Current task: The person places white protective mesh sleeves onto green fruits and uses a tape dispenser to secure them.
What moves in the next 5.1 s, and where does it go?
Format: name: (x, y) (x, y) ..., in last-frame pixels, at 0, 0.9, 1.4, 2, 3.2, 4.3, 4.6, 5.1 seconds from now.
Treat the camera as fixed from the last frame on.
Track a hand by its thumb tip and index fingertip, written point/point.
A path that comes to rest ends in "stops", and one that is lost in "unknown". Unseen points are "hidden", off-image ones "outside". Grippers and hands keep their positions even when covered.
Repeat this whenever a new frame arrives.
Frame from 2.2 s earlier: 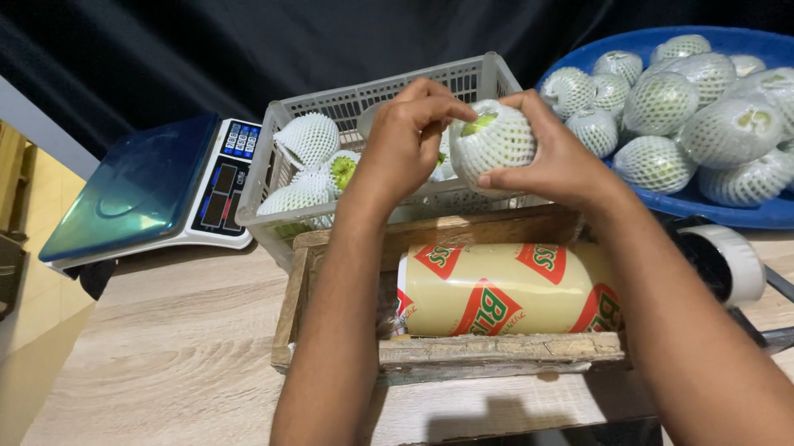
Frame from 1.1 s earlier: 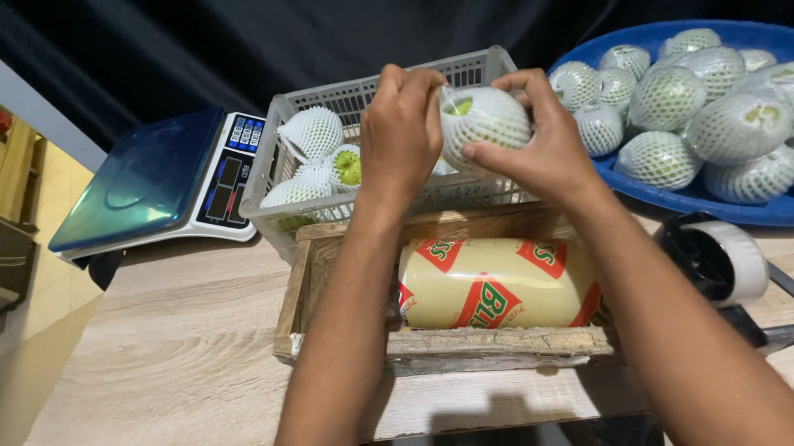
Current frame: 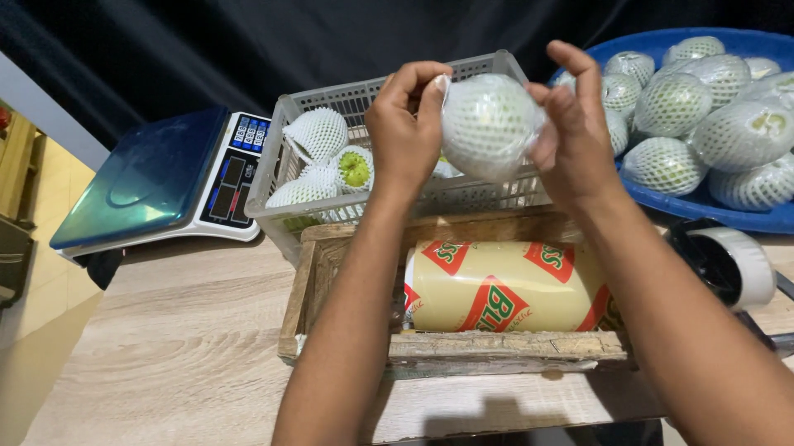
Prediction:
green guava in white mesh sleeve and cling film: (491, 126) (488, 132) (477, 124) (512, 124) (506, 140) (497, 135) (510, 125) (512, 123)
left hand: (436, 83)/(450, 73) (452, 81)/(462, 70) (445, 63)/(454, 46) (478, 48)/(487, 28) (465, 76)/(476, 59) (458, 99)/(475, 87) (478, 111)/(497, 101) (491, 106)/(480, 84)
right hand: (561, 92)/(554, 51) (551, 81)/(484, 94) (576, 57)/(519, 87) (547, 71)/(501, 74) (551, 89)/(456, 166) (471, 167)/(512, 81) (478, 155)/(523, 79) (477, 153)/(528, 73)

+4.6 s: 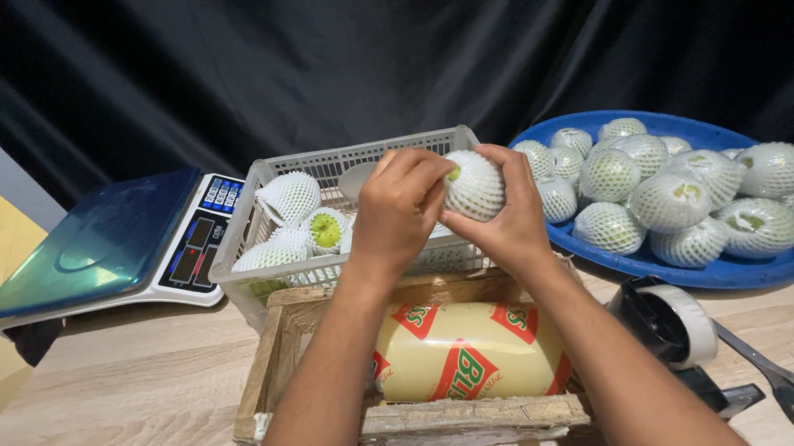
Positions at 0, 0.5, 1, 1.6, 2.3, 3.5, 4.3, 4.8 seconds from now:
green guava in white mesh sleeve and cling film: (470, 187) (471, 186) (459, 189) (464, 176) (638, 258) (634, 257) (617, 240) (471, 234)
left hand: (441, 175)/(456, 167) (452, 171)/(441, 153) (450, 175)/(448, 173) (440, 175)/(438, 177) (676, 283)/(578, 258) (667, 278)/(589, 259) (638, 255)/(549, 180) (483, 235)/(452, 193)
right hand: (443, 213)/(478, 149) (442, 212)/(482, 144) (436, 222)/(474, 147) (655, 276)/(650, 262) (658, 361)/(653, 372) (698, 419)/(698, 431) (698, 398)/(675, 334) (490, 253)/(481, 185)

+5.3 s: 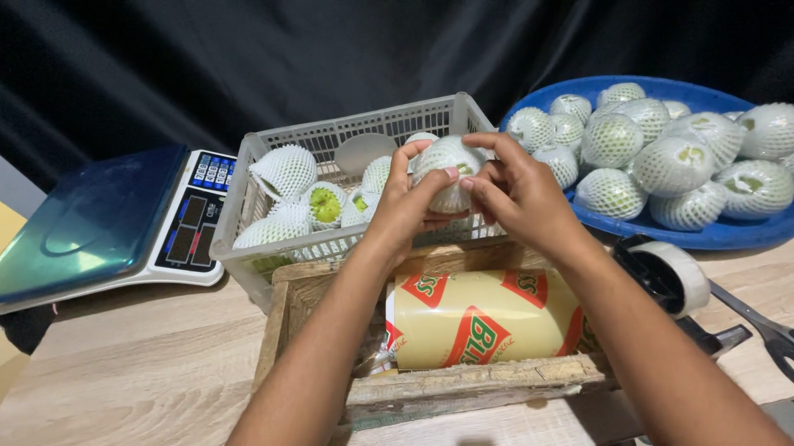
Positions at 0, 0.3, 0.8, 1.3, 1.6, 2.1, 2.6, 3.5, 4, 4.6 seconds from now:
green guava in white mesh sleeve and cling film: (449, 175) (451, 175) (450, 178) (453, 179) (453, 181) (463, 186) (465, 176) (468, 196) (480, 182) (475, 194)
left hand: (456, 169)/(431, 143) (460, 170)/(434, 142) (463, 181)/(431, 144) (475, 181)/(438, 148) (469, 182)/(435, 148) (481, 191)/(450, 148) (483, 224)/(471, 139) (422, 161)/(429, 162) (430, 192)/(459, 171) (403, 151)/(407, 148)
right hand: (469, 182)/(461, 143) (470, 181)/(466, 146) (478, 181)/(460, 149) (482, 196)/(468, 148) (477, 192)/(481, 156) (492, 200)/(489, 159) (497, 171)/(479, 144) (467, 242)/(468, 153) (475, 225)/(483, 133) (468, 232)/(475, 154)

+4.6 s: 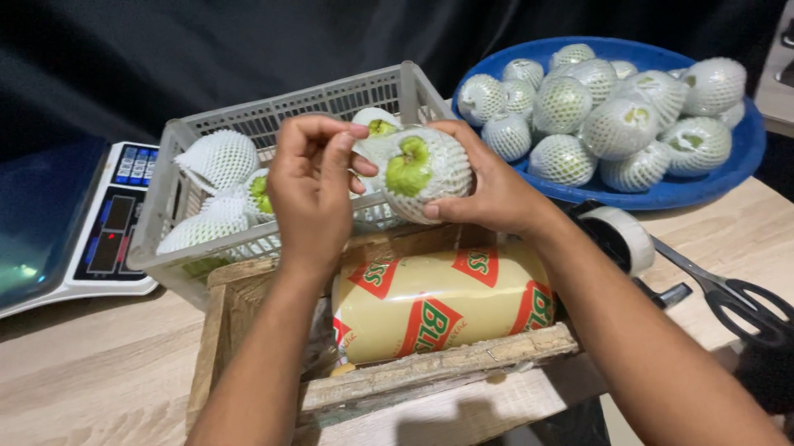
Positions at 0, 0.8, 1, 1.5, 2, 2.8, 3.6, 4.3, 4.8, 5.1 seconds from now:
green guava in white mesh sleeve and cling film: (424, 175) (481, 124) (506, 128) (526, 143) (522, 142) (525, 141) (522, 144) (530, 141) (518, 144) (520, 144)
left hand: (339, 133)/(343, 129) (428, 85)/(438, 93) (477, 74)/(486, 77) (498, 104)/(517, 85) (518, 125)/(519, 116) (507, 73)/(503, 76) (515, 108)/(530, 102) (492, 111)/(504, 70) (480, 92)/(483, 91) (499, 97)/(506, 98)
right hand: (423, 214)/(423, 130) (488, 135)/(495, 91) (558, 87)/(521, 82) (569, 111)/(547, 104) (563, 107)/(543, 109) (551, 110)/(542, 112) (549, 112)/(540, 111) (570, 100)/(553, 109) (548, 111)/(537, 116) (553, 111)/(543, 122)

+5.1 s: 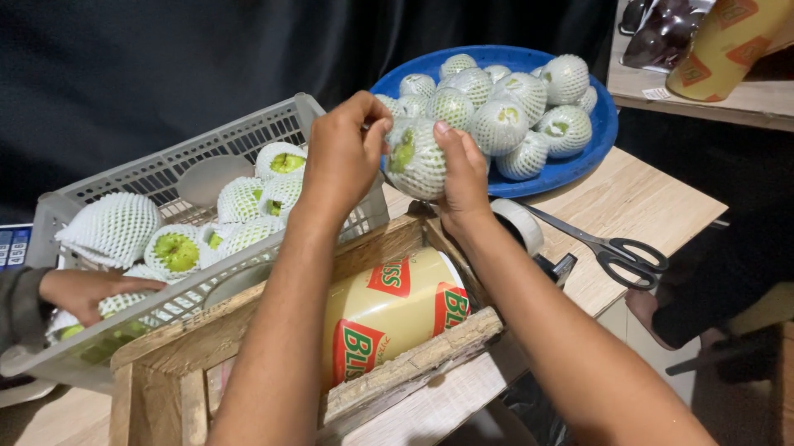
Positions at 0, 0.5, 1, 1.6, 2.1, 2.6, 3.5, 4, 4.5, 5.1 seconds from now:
green guava in white mesh sleeve and cling film: (417, 159) (421, 159) (416, 159) (415, 161) (417, 159) (420, 157) (412, 149) (390, 152) (399, 159) (390, 159)
left hand: (385, 121)/(391, 121) (397, 164)/(405, 153) (368, 126)/(371, 115) (386, 127)/(384, 140) (399, 136)/(395, 134) (377, 130)/(390, 124) (380, 120)/(386, 111) (336, 116)/(350, 109) (351, 121)/(364, 114) (356, 114)/(368, 104)
right hand: (440, 124)/(436, 134) (442, 126)/(439, 136) (428, 127)/(433, 131) (413, 137)/(432, 126) (410, 136)/(431, 125) (422, 132)/(437, 123) (452, 111)/(399, 137) (380, 162)/(417, 117) (399, 150)/(411, 131) (432, 122)/(377, 152)

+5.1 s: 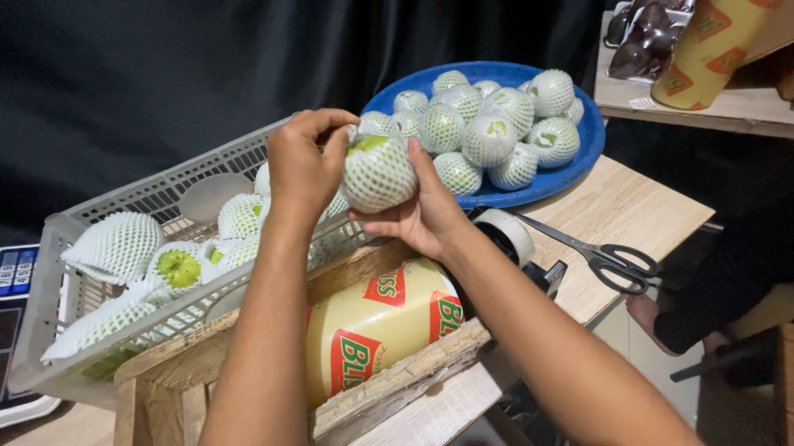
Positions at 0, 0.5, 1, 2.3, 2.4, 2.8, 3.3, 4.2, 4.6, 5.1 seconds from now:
green guava in white mesh sleeve and cling film: (378, 172) (392, 172) (382, 163) (407, 156) (407, 156) (401, 157) (359, 147) (431, 218) (398, 221) (401, 220)
left hand: (345, 131)/(356, 121) (360, 133)/(368, 120) (345, 130)/(357, 119) (379, 143)/(384, 137) (377, 140)/(388, 134) (385, 139)/(373, 161) (349, 139)/(344, 131) (469, 227)/(398, 218) (437, 222)/(367, 231) (435, 217)/(369, 228)
right hand: (417, 136)/(367, 166) (438, 138)/(391, 153) (427, 158)/(426, 161) (400, 174)/(427, 123) (403, 173)/(428, 124) (408, 176)/(424, 121) (468, 215)/(506, 157) (476, 309)/(481, 288) (462, 274)/(460, 282) (467, 270)/(465, 274)

